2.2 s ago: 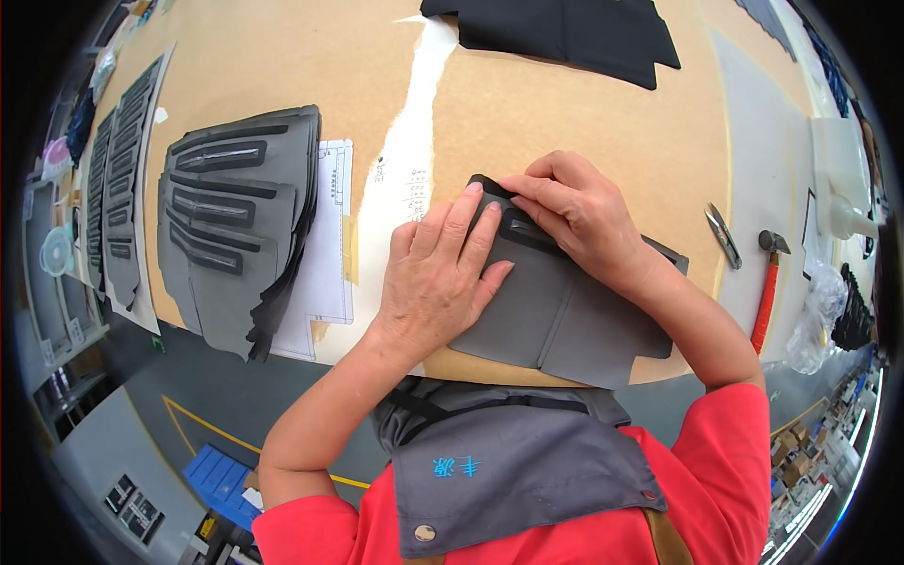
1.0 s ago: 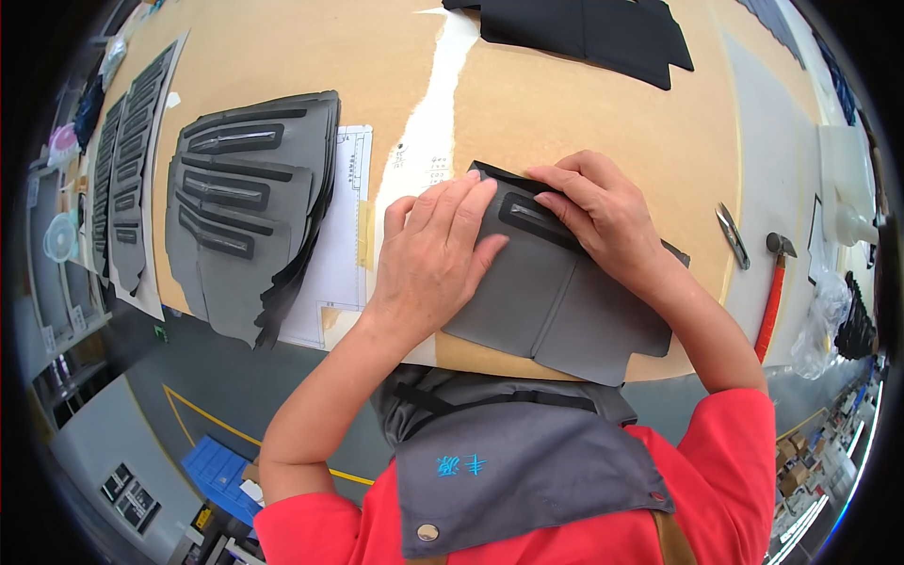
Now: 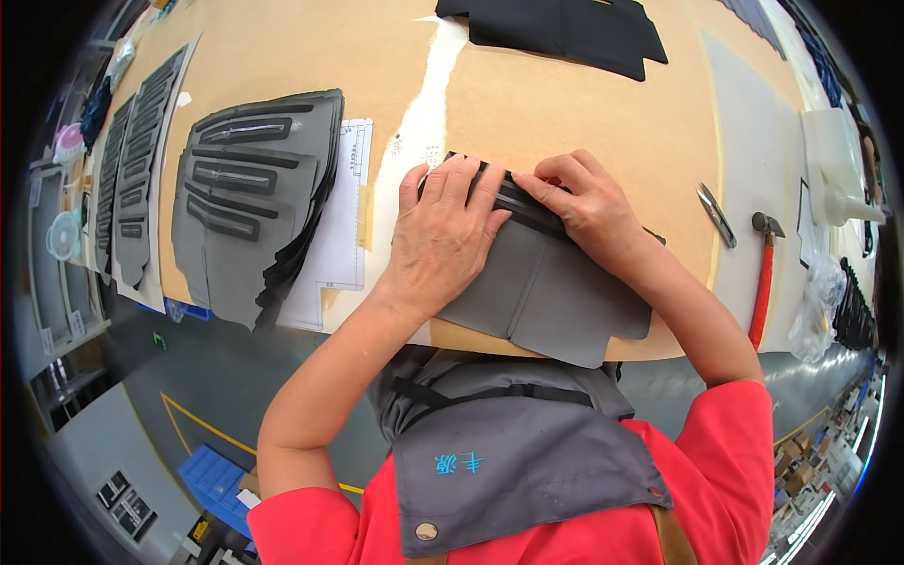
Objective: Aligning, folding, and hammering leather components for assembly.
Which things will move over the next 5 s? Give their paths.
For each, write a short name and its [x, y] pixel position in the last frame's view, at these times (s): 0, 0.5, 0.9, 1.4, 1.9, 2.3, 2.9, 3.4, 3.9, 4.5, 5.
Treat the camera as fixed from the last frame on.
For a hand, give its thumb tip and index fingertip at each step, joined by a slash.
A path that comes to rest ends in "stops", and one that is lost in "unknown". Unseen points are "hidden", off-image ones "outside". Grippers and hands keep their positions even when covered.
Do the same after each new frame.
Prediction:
gray leather panel with slot: [537, 263] [534, 265] [531, 266] [529, 269] [520, 273] [518, 275] [516, 276] [512, 279] [524, 280] [498, 276] [502, 271]
left hand: [497, 215]/[502, 172] [515, 219]/[510, 177] [524, 226]/[526, 179] [530, 240]/[535, 192] [528, 247]/[541, 202] [531, 257]/[541, 209] [533, 260]/[544, 210] [530, 261]/[546, 216] [531, 251]/[551, 217] [502, 251]/[522, 207] [521, 253]/[543, 213]
right hand: [548, 196]/[523, 177] [553, 202]/[537, 183] [560, 205]/[556, 189] [570, 212]/[568, 198] [580, 238]/[562, 210] [581, 248]/[562, 214] [584, 246]/[565, 216] [574, 240]/[568, 221] [583, 256]/[571, 226] [552, 243]/[539, 219] [583, 246]/[562, 224]

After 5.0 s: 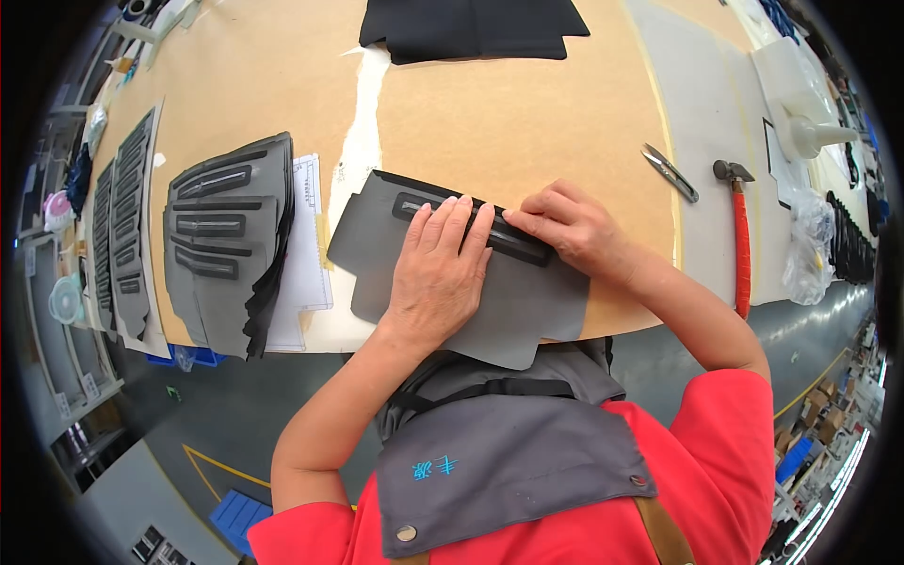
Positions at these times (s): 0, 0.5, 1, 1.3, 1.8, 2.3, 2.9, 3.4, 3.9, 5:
gray leather panel with slot: [462, 271] [463, 271] [463, 267] [463, 265] [464, 266] [494, 254] [495, 230] [500, 240] [486, 242] [503, 247]
metal thread snips: [670, 172] [670, 172] [670, 172] [670, 172] [670, 172] [670, 172] [672, 152] [624, 123] [638, 126] [510, 198]
left hand: [477, 251]/[489, 208] [488, 253]/[499, 212] [508, 253]/[514, 213] [514, 253]/[522, 214] [523, 261]/[541, 225] [444, 200]/[440, 169] [438, 193]/[425, 172] [489, 155]/[494, 128] [466, 161]/[486, 131] [442, 221]/[449, 227]
right hand: [539, 232]/[511, 215] [549, 231]/[519, 212] [560, 236]/[534, 219] [568, 238]/[544, 218] [582, 245]/[560, 231] [592, 135]/[585, 114] [668, 161]/[672, 149] [602, 129]/[605, 114] [615, 122]/[614, 110] [502, 212]/[506, 209]

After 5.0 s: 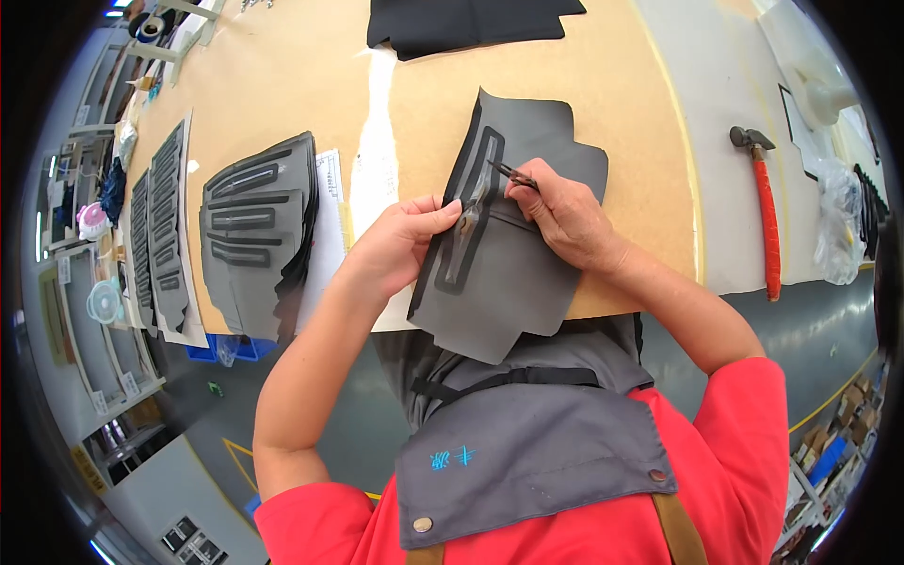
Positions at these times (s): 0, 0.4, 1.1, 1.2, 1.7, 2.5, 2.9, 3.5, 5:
gray leather panel with slot: [517, 226] [518, 226] [525, 212] [527, 213] [534, 218] [538, 220] [535, 223] [523, 245] [518, 252]
metal thread snips: [516, 175] [515, 182] [507, 210] [507, 211] [505, 212] [568, 177] [558, 181] [681, 135] [688, 156]
left hand: [455, 203]/[464, 209] [458, 206]/[467, 211] [473, 211]/[474, 214] [476, 212]/[475, 215] [479, 215]/[475, 217] [435, 210]/[451, 212] [440, 198]/[449, 201] [475, 181]/[472, 163] [423, 237]/[423, 219]
right hand: [511, 190]/[517, 188] [525, 199]/[514, 168] [525, 224]/[521, 195] [526, 223]/[522, 196] [530, 220]/[532, 209] [535, 169]/[562, 206] [527, 169]/[554, 208] [666, 146]/[675, 137] [599, 203]/[593, 192]

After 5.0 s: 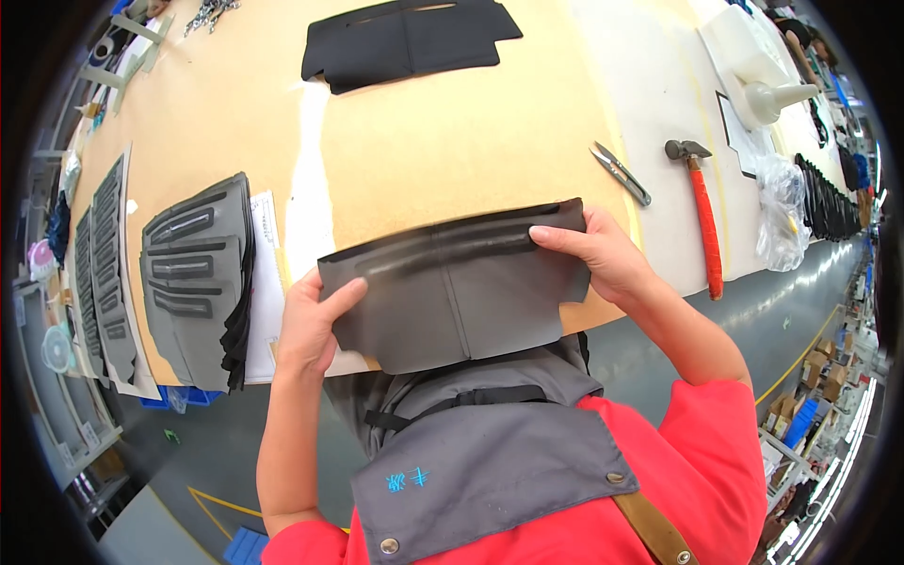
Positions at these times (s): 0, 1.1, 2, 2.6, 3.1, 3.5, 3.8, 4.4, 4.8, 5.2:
gray leather panel with slot: [455, 290] [469, 281] [469, 283] [467, 283] [473, 284] stops
left hand: [359, 282]/[357, 262] [344, 247]/[364, 232] [398, 269]/[377, 257] [386, 262]/[381, 262] [381, 270]/[377, 271] [378, 268]/[374, 272] [380, 269]/[375, 271] [379, 273]/[377, 275] [382, 266]/[363, 260] [386, 262]/[365, 263]
right hand: [533, 235]/[526, 222] [554, 208]/[539, 221] [532, 222]/[542, 222] [536, 220]/[544, 220] [540, 218]/[549, 221] unknown

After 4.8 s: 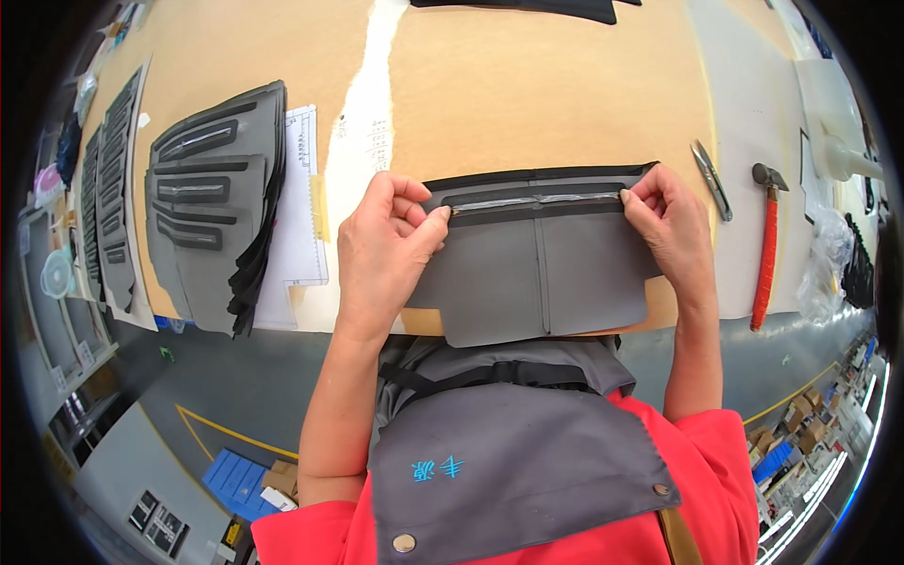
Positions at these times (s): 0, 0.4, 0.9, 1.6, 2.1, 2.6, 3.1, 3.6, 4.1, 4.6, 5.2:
gray leather panel with slot: [541, 251] [541, 252] [537, 246] [539, 239] [526, 247] [525, 261] [520, 270] [522, 269] [519, 271] stops
left hand: [440, 209]/[417, 198] [445, 206]/[419, 202] [441, 200]/[431, 193] [514, 163]/[493, 155] [520, 160]/[504, 149] [443, 209]/[430, 192] [449, 207]/[436, 189] [447, 203]/[432, 187] [455, 203]/[429, 195] [449, 210]/[423, 200] [447, 214]/[416, 203]
right hand: [627, 195]/[638, 202] [628, 191]/[640, 200] [577, 202]/[582, 191] [555, 218]/[552, 201] [532, 211]/[542, 195] [533, 222]/[546, 211] [494, 223]/[498, 212] [503, 221]/[483, 204] [506, 238]/[480, 207] [503, 241]/[478, 208] unknown

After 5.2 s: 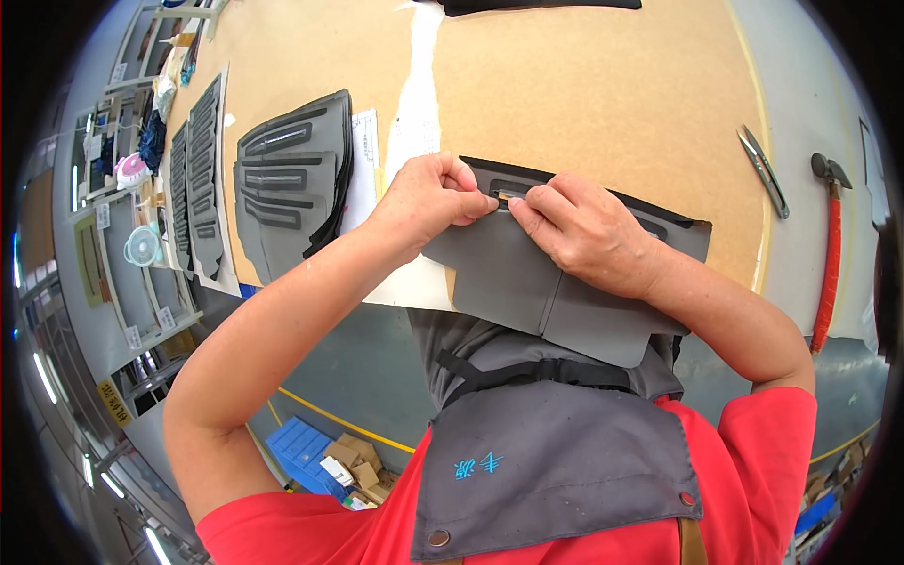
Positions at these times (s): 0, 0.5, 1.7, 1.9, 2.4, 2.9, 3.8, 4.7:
left hand: [497, 205]/[469, 193] [494, 199]/[469, 193] [499, 232]/[520, 198] [504, 235]/[523, 200] [518, 244]/[536, 206] [530, 254]/[550, 216] [538, 270]/[567, 232] [545, 276]/[577, 240]

